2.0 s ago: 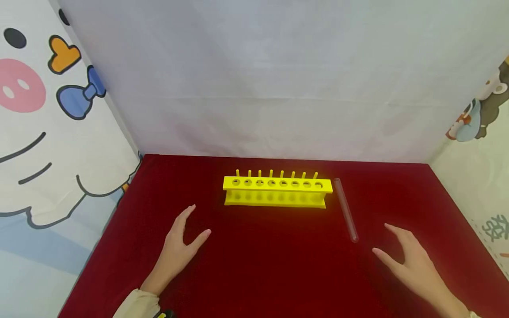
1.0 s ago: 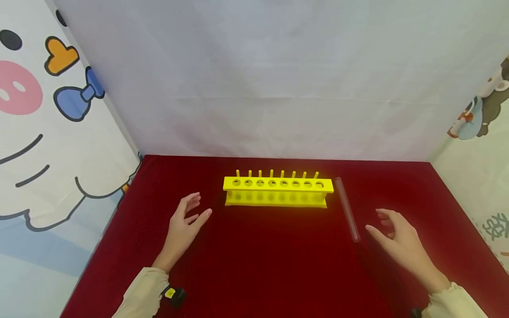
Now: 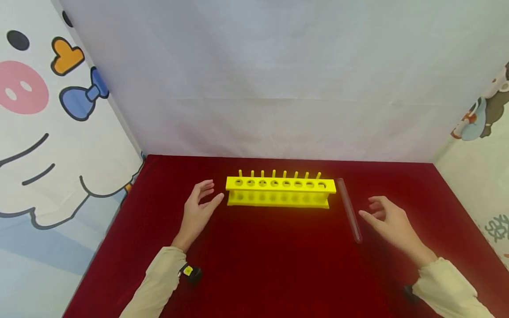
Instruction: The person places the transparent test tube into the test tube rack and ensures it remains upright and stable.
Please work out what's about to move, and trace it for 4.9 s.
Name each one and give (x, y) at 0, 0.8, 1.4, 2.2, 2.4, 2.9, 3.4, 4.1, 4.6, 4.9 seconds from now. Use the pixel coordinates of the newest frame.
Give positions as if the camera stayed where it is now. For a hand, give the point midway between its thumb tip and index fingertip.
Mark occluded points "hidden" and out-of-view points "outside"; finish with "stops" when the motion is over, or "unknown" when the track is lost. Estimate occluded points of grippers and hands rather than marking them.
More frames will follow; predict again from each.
transparent test tube: (349, 210) (349, 210) (349, 210) (349, 210) (350, 210) (353, 209) (360, 208) (362, 204) (361, 201) (360, 200)
left hand: (215, 188) (220, 182) (227, 179) stops
right hand: (354, 205) (349, 196) (341, 192) (337, 196) (337, 197) (340, 196) (348, 194) (349, 190) (348, 188) (347, 186)

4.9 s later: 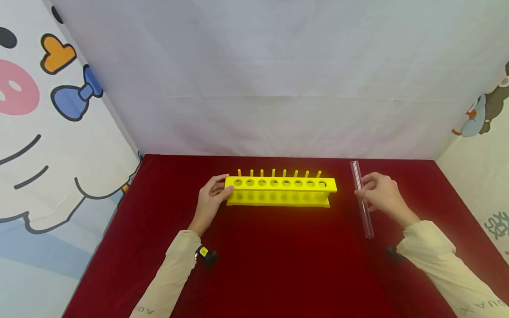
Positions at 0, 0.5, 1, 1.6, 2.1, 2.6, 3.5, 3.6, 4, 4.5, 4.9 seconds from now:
transparent test tube: (362, 199) (361, 196) (362, 193) (360, 188) (361, 183) (361, 177) (359, 171) (359, 170) (359, 168) (359, 163) (357, 162)
right hand: (348, 185) (348, 181) (348, 178) (347, 174) (349, 171) (351, 168) (352, 165) (352, 164) (352, 161) (352, 157) (350, 156)

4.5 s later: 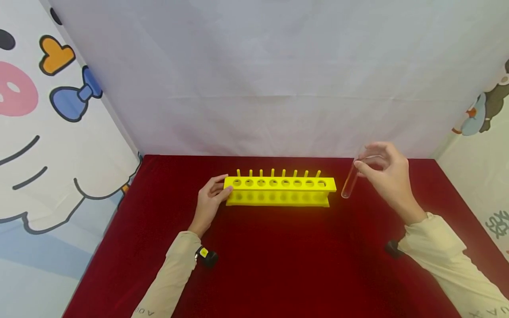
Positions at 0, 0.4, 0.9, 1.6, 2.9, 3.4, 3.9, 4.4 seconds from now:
transparent test tube: (357, 163) (355, 161) (351, 159) (342, 157) (334, 155) (331, 157) (330, 160) (329, 163)
right hand: (350, 157) (349, 155) (345, 154) (336, 151) (329, 149) (326, 150) (325, 153) (324, 155)

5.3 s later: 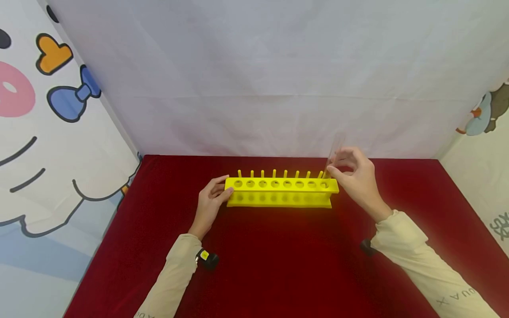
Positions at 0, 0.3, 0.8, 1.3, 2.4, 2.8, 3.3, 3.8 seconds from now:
right hand: (324, 161) (324, 162) (324, 164) (323, 166) (323, 168) stops

